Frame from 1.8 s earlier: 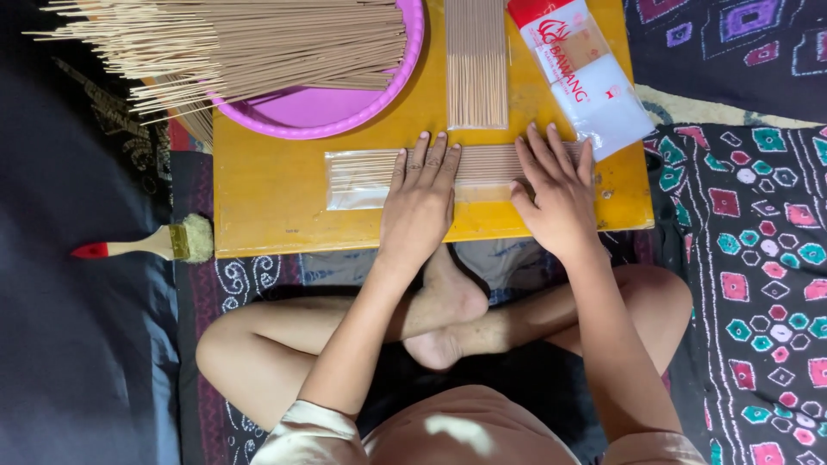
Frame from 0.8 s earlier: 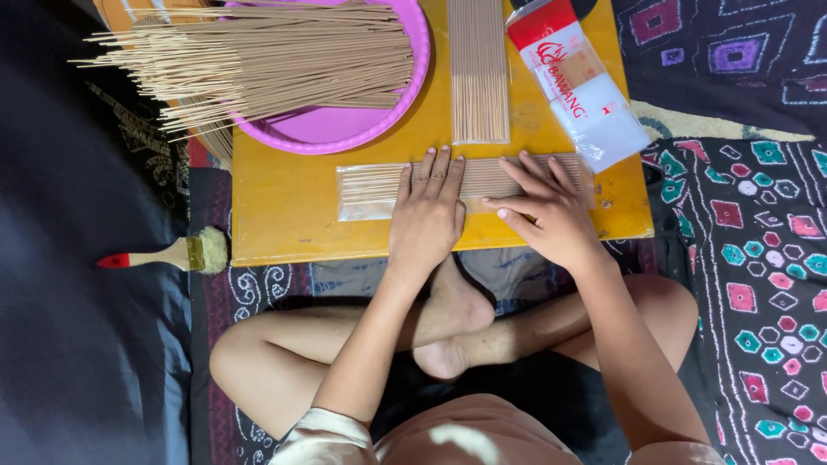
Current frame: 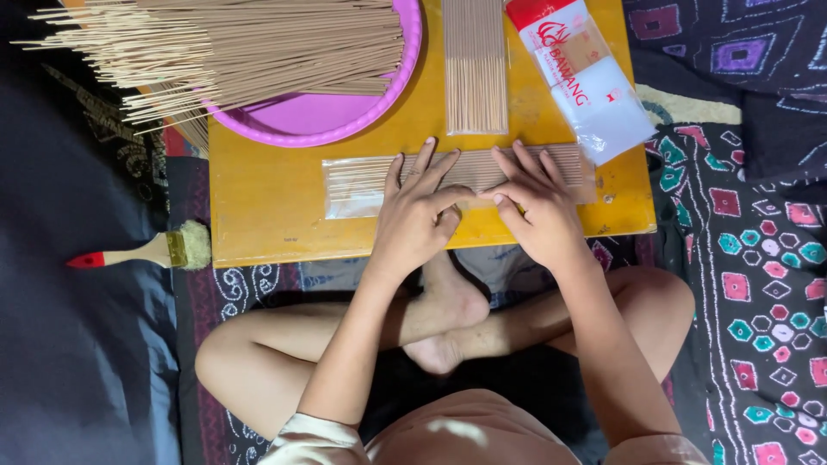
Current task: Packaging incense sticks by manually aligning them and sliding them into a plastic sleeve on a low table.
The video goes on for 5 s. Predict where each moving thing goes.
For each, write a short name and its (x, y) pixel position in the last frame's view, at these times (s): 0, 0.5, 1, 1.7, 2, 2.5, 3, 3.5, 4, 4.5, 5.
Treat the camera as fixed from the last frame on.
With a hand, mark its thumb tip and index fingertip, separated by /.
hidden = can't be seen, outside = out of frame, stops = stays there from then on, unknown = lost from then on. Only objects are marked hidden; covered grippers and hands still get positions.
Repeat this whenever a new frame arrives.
left hand: (451, 209)/(474, 203) (453, 198)/(457, 199) (460, 207)/(436, 188) (367, 201)/(338, 207) (337, 200)/(331, 206) (455, 185)/(448, 153) (454, 191)/(447, 153) (420, 193)/(417, 146) (375, 199)/(374, 155) (326, 201)/(333, 184) (202, 150)/(201, 145)
right hand: (498, 197)/(486, 195) (520, 194)/(511, 194) (548, 189)/(540, 194) (561, 186)/(551, 196) (586, 179)/(571, 183) (488, 178)/(482, 151) (494, 189)/(497, 146) (509, 188)/(532, 133) (524, 193)/(530, 133) (578, 176)/(557, 149) (408, 158)/(375, 166)

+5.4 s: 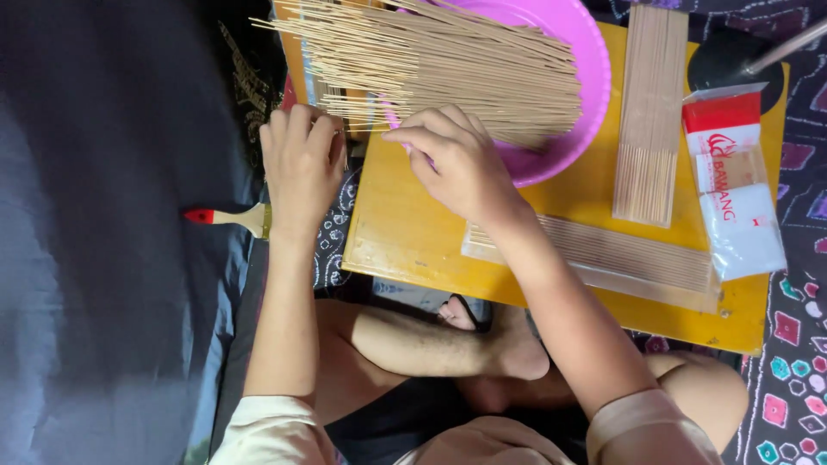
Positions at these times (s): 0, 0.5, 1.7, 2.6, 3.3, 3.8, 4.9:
single incense stick: (344, 150) (373, 163) (519, 267) (562, 268) (617, 286) (621, 284) (680, 314)
left hand: (335, 134)/(333, 134) (364, 166)/(355, 167) (572, 284)/(560, 281) (570, 269)/(558, 263) (572, 277)/(561, 269) (572, 274)/(562, 277) (575, 285)/(566, 285)
right hand: (414, 147)/(395, 139) (387, 162)/(385, 162) (605, 285)/(602, 279) (647, 283)/(642, 277) (613, 287)/(612, 281) (606, 283)/(605, 276) (602, 292)/(602, 287)

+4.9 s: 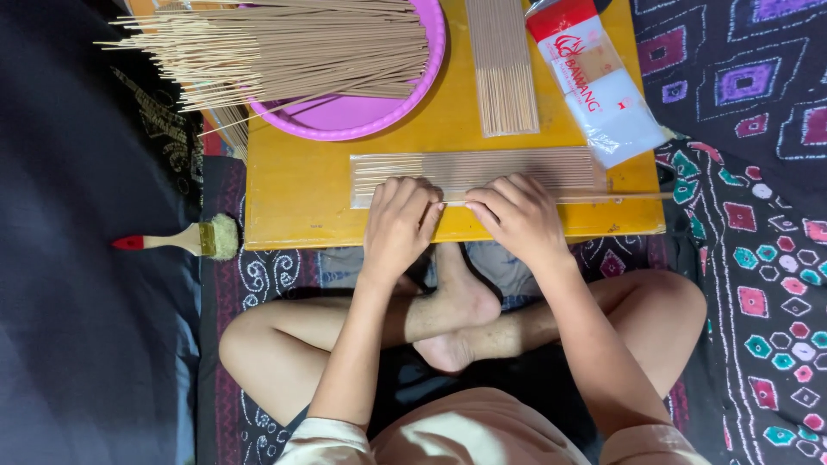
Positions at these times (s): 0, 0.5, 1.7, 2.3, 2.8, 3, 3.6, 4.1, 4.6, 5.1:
single incense stick: (543, 200) (529, 196) (456, 190) (409, 200) (395, 201) (399, 200) (394, 202) (428, 199) (471, 198) (509, 192)
left hand: (440, 201)/(435, 204) (446, 205)/(443, 202) (426, 189)/(419, 189) (441, 197)/(433, 195) (438, 196)/(429, 192) (445, 196)/(438, 194) (445, 200)/(439, 198) (447, 198)/(431, 195) (443, 197)/(426, 200) (431, 193)/(430, 192)
right hand: (471, 201)/(472, 198) (474, 196)/(470, 198) (486, 187)/(483, 180) (489, 195)/(471, 191) (491, 188)/(481, 180) (484, 194)/(474, 187) (483, 198)/(467, 195) (483, 199)/(477, 196) stops

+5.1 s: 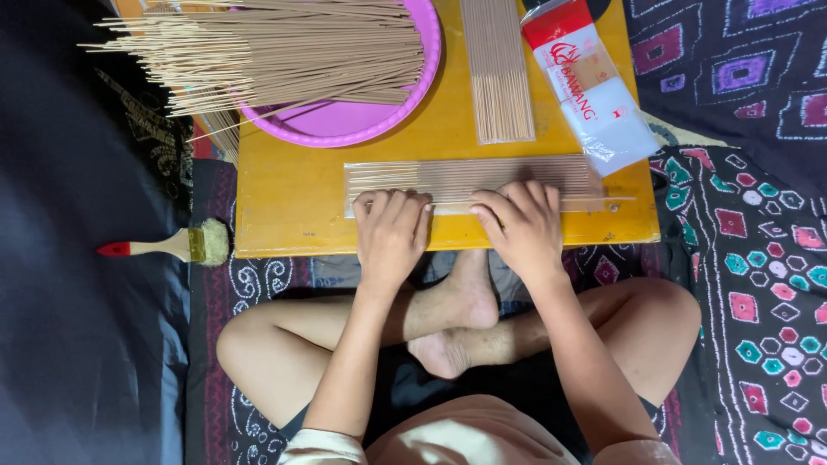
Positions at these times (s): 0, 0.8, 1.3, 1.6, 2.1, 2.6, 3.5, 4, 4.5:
single incense stick: (507, 201) (528, 210) (506, 209) (484, 204) (459, 208) (431, 206) (393, 210) (415, 197) (408, 199)
left hand: (428, 203)/(426, 202) (424, 209)/(415, 201) (428, 206)/(422, 206) (422, 201)/(416, 201) (431, 207)/(423, 204) (425, 204)/(416, 203) (442, 206)/(434, 208) (425, 200)/(416, 200) (400, 199)/(387, 200)
right hand: (473, 208)/(475, 201) (476, 208)/(477, 209) (474, 208)/(475, 204) (476, 207)/(474, 203) (475, 208)/(474, 203) (483, 201)/(482, 198) (502, 207)/(473, 205) (503, 196)/(487, 192) (485, 198)/(482, 200)

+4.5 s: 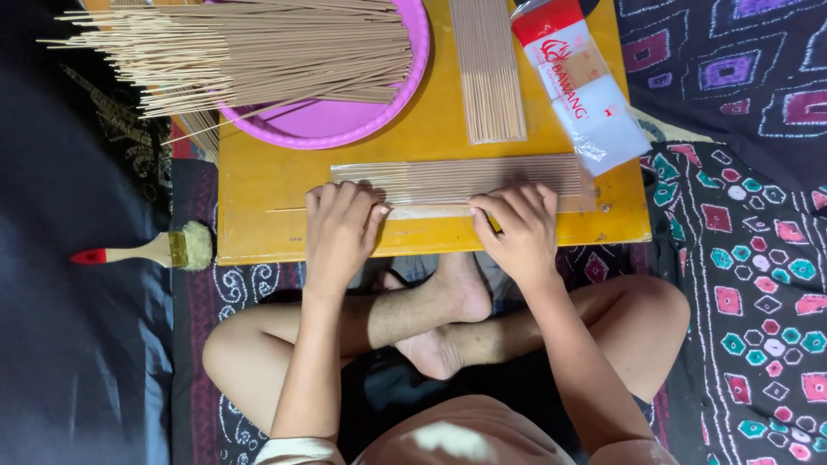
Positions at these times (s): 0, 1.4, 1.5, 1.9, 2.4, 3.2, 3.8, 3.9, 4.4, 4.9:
clear plastic sleeve of incense sticks: (463, 187) (461, 190) (462, 188) (463, 185) (462, 184) (504, 189) (517, 188) stops
single incense stick: (398, 205) (405, 196) (403, 202) (388, 197) (367, 198) (302, 194) (285, 191) (286, 190) (262, 198) (280, 194)
left hand: (389, 206)/(376, 206) (368, 196)/(358, 195) (382, 203)/(371, 198) (373, 197)/(364, 194) (376, 198)/(372, 192) (295, 193)/(300, 192) (292, 191)/(294, 191) (290, 188)/(291, 187) (279, 193)/(278, 194) (296, 193)/(297, 190)
right hand: (477, 203)/(474, 205) (467, 192)/(462, 189) (462, 198)/(455, 193) (469, 194)/(458, 185) (477, 190)/(461, 176) (510, 199)/(500, 173) (500, 181)/(502, 176) (501, 180)/(503, 178) (504, 177)/(510, 178) (494, 187)/(496, 169)

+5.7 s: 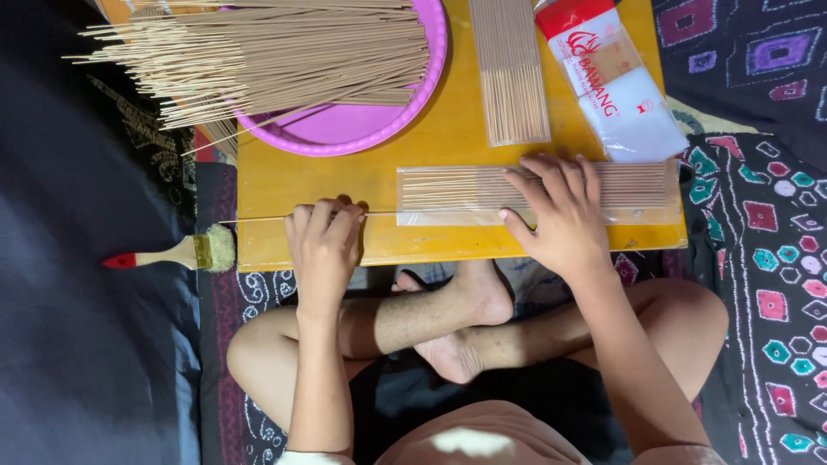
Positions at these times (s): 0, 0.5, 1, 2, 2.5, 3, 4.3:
single incense stick: (354, 214) (387, 221) (385, 214) (399, 213) (403, 214) (428, 212) (456, 212)
left hand: (360, 212)/(360, 215) (393, 216)/(391, 219) (394, 218)/(389, 211) (389, 215)/(380, 217) (372, 227)/(364, 206) (386, 213)/(378, 215) (397, 224)/(387, 224)
right hand: (503, 212)/(504, 172) (506, 209)/(505, 175) (513, 210)/(504, 186) (519, 196)/(517, 169) stops

